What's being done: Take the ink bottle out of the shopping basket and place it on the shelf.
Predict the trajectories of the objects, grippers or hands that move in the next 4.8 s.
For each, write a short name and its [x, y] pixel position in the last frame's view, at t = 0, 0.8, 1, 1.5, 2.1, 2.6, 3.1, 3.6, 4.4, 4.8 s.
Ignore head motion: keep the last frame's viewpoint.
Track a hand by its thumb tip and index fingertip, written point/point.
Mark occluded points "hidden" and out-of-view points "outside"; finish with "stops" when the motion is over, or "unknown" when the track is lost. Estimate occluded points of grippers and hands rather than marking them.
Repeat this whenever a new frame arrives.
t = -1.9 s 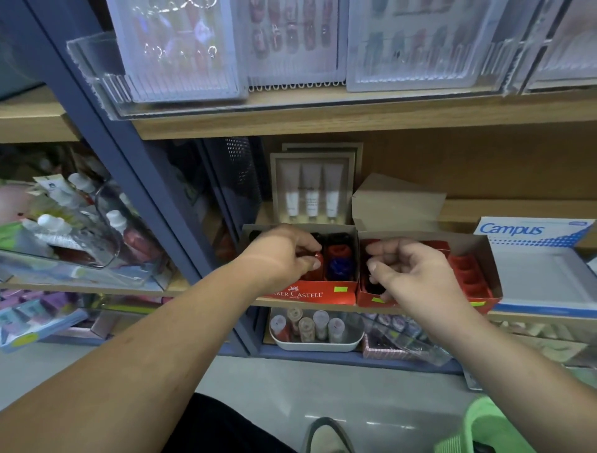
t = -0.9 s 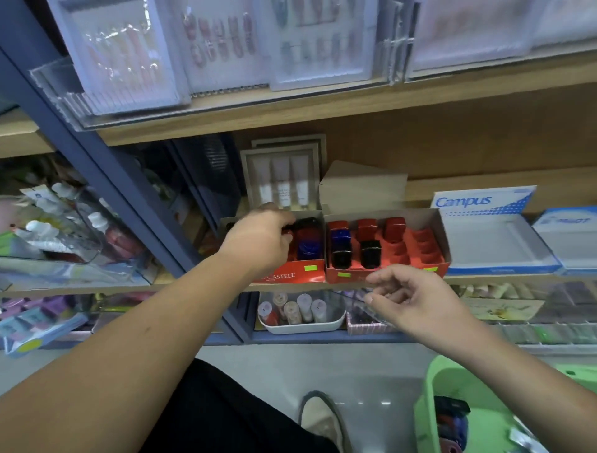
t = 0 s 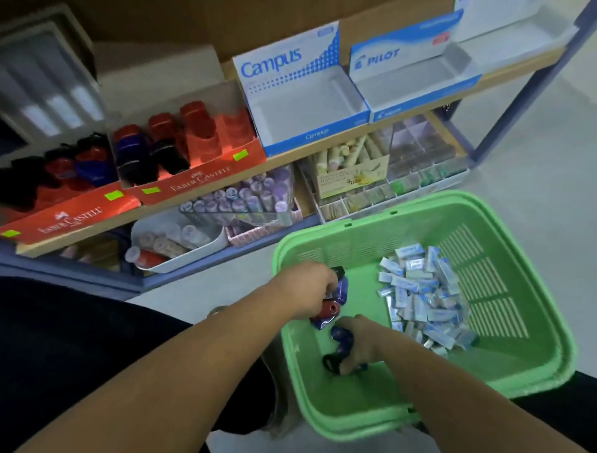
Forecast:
red ink bottle: [327, 309] [332, 290] [333, 284] [338, 266] [188, 171] [96, 135] [96, 143] [98, 141] [236, 92] [238, 83]
blue ink bottle: [342, 336] [343, 358] [349, 346] [371, 279] [215, 158] [169, 118] [160, 118] [154, 133] hidden hidden
black ink bottle: hidden hidden hidden [331, 255] [125, 146] [56, 174] [51, 153] [45, 145] [116, 104] [148, 116]
left hand: [315, 294]/[328, 293] [324, 317]/[338, 293] [330, 318]/[337, 291] [345, 283]/[344, 242] [203, 149]/[195, 150] [87, 115]/[108, 121] [97, 157]/[91, 140] [88, 152]/[75, 133] [135, 108]/[133, 103] [152, 124]/[154, 80]
right hand: [344, 374]/[337, 332] [353, 374]/[347, 354] [351, 362]/[349, 351] [361, 283]/[360, 277] [201, 154]/[199, 158] [183, 134]/[184, 121] [174, 129]/[166, 107] [177, 130]/[164, 122] [225, 94]/[226, 62] [226, 92]/[217, 65]

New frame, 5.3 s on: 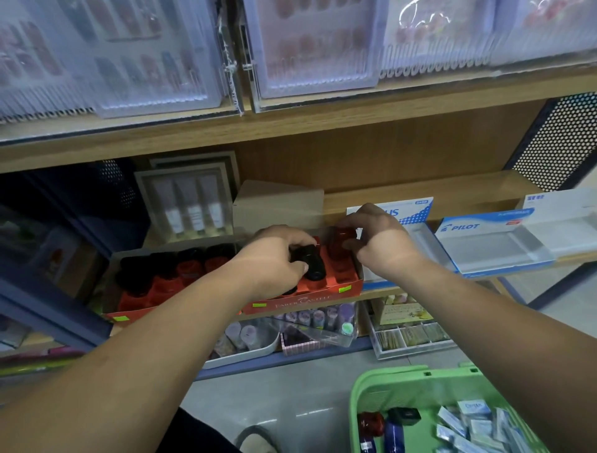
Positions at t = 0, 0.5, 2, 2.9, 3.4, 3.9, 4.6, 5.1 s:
black ink bottle: [311, 262] [314, 269] [316, 274] stops
black ink bottle: hidden hidden hidden outside [420, 415] [216, 338] [130, 292] [136, 295]
blue ink bottle: hidden hidden outside outside [457, 434] [301, 329] [184, 285] [214, 267]
left hand: [307, 262]/[318, 244] [309, 268]/[314, 251] outside outside [431, 429]/[413, 414] [246, 357]/[229, 357] [122, 296]/[138, 277] [109, 298]/[117, 293]
right hand: [347, 240]/[335, 224] [344, 240]/[333, 227] outside outside [466, 445]/[429, 417] [294, 334]/[295, 310] [189, 287]/[201, 268] [222, 267]/[228, 248]

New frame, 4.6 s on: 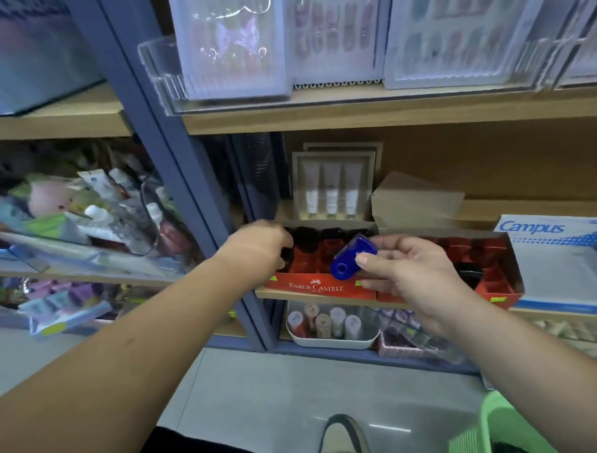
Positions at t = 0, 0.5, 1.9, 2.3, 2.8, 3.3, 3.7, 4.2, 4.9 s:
blue ink bottle: [353, 258] [382, 246] [465, 255] stops
red ink bottle: [476, 452] [476, 452] [476, 452] [476, 452] [476, 452] [476, 452] [476, 452] outside outside
blue ink bottle: outside outside outside outside outside outside outside [475, 450] [505, 428]
left hand: [278, 258]/[288, 245] [264, 257]/[270, 255] [424, 267]/[426, 243] [435, 267]/[428, 239] [560, 352]/[550, 329] outside outside/[476, 434] outside outside
right hand: [358, 260]/[366, 246] [390, 248]/[399, 230] [481, 256]/[466, 239] [472, 252]/[458, 253] outside/[576, 350] outside outside/[517, 447] outside outside

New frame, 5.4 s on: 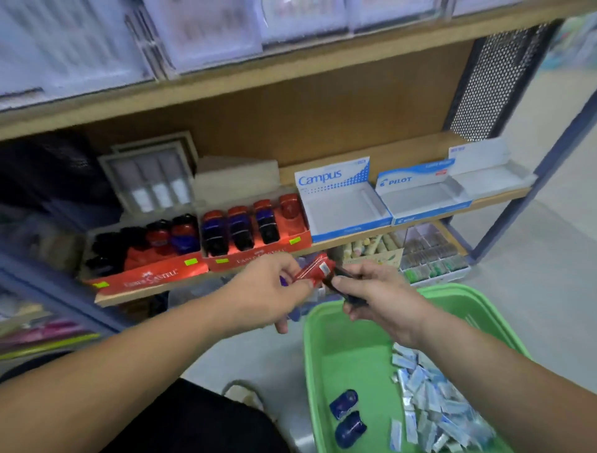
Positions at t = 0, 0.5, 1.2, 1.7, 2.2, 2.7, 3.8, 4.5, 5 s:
red ink bottle: [314, 271] [232, 235] [239, 225] [229, 215] [169, 212] [134, 236] hidden hidden [131, 244]
blue ink bottle: [290, 297] [212, 266] [220, 256] [194, 240] [92, 254] [100, 260] [156, 249] stops
black ink bottle: [349, 287] [302, 216] [293, 222] stops
left hand: [310, 281]/[300, 287] [225, 238]/[222, 247] [229, 229]/[229, 239] [198, 225]/[200, 211] [95, 247]/[89, 230] [83, 256]/[81, 237] [151, 254]/[153, 236] [153, 252]/[152, 235] [353, 353]/[353, 354]
right hand: [333, 284]/[333, 281] [304, 215]/[308, 201] [294, 219]/[288, 207] [232, 213]/[233, 202] [170, 209]/[177, 202] [126, 242]/[126, 233] [193, 235]/[192, 222] [247, 261]/[244, 246] [367, 378]/[373, 376]

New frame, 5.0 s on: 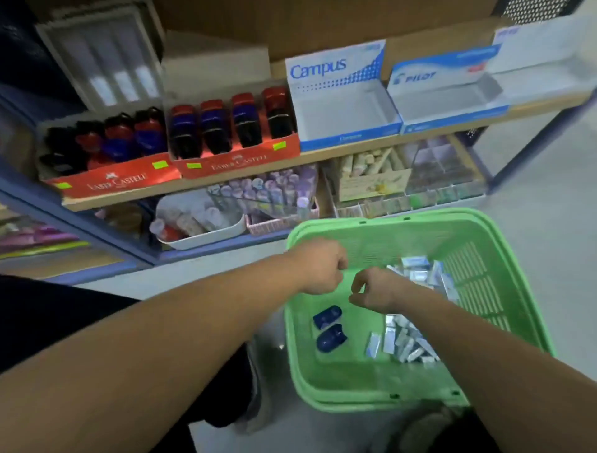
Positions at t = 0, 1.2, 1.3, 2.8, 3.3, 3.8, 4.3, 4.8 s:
blue ink bottle: [327, 317] [337, 312] [337, 316] [197, 136] [250, 85] [281, 106] stops
blue ink bottle: [331, 338] [347, 352] [353, 354] [264, 120] [303, 99] [322, 101] [288, 94] [80, 116]
left hand: [337, 273]/[338, 275] [320, 316]/[336, 315] [324, 320]/[337, 312] [220, 145]/[211, 144] [252, 91]/[251, 65] [274, 94]/[278, 95] [266, 103]/[286, 59] [86, 115]/[91, 83]
right hand: [351, 298]/[358, 297] [351, 366]/[343, 348] [356, 362]/[353, 347] [263, 128]/[275, 115] [302, 98]/[318, 83] [319, 96]/[337, 83] [284, 96]/[297, 68] [145, 126]/[149, 122]

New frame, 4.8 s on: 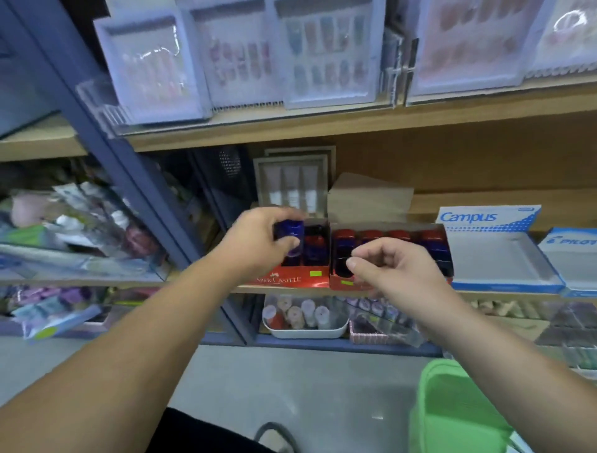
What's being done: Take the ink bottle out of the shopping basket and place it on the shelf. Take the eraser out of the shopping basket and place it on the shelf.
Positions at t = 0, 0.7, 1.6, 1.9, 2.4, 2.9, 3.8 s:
blue ink bottle: [289, 237] [267, 257] hidden hidden hidden hidden hidden
bunch of blue-and-white erasers: hidden hidden outside outside outside outside [545, 434]
bunch of blue-and-white erasers: hidden hidden outside [560, 452] [548, 447] [537, 446] outside
left hand: [295, 238]/[304, 215] [262, 256]/[268, 247] outside outside outside outside [547, 450]/[547, 444]
right hand: [349, 261]/[352, 258] [321, 301]/[324, 282] outside outside/[573, 436] outside/[553, 452] outside/[538, 445] outside

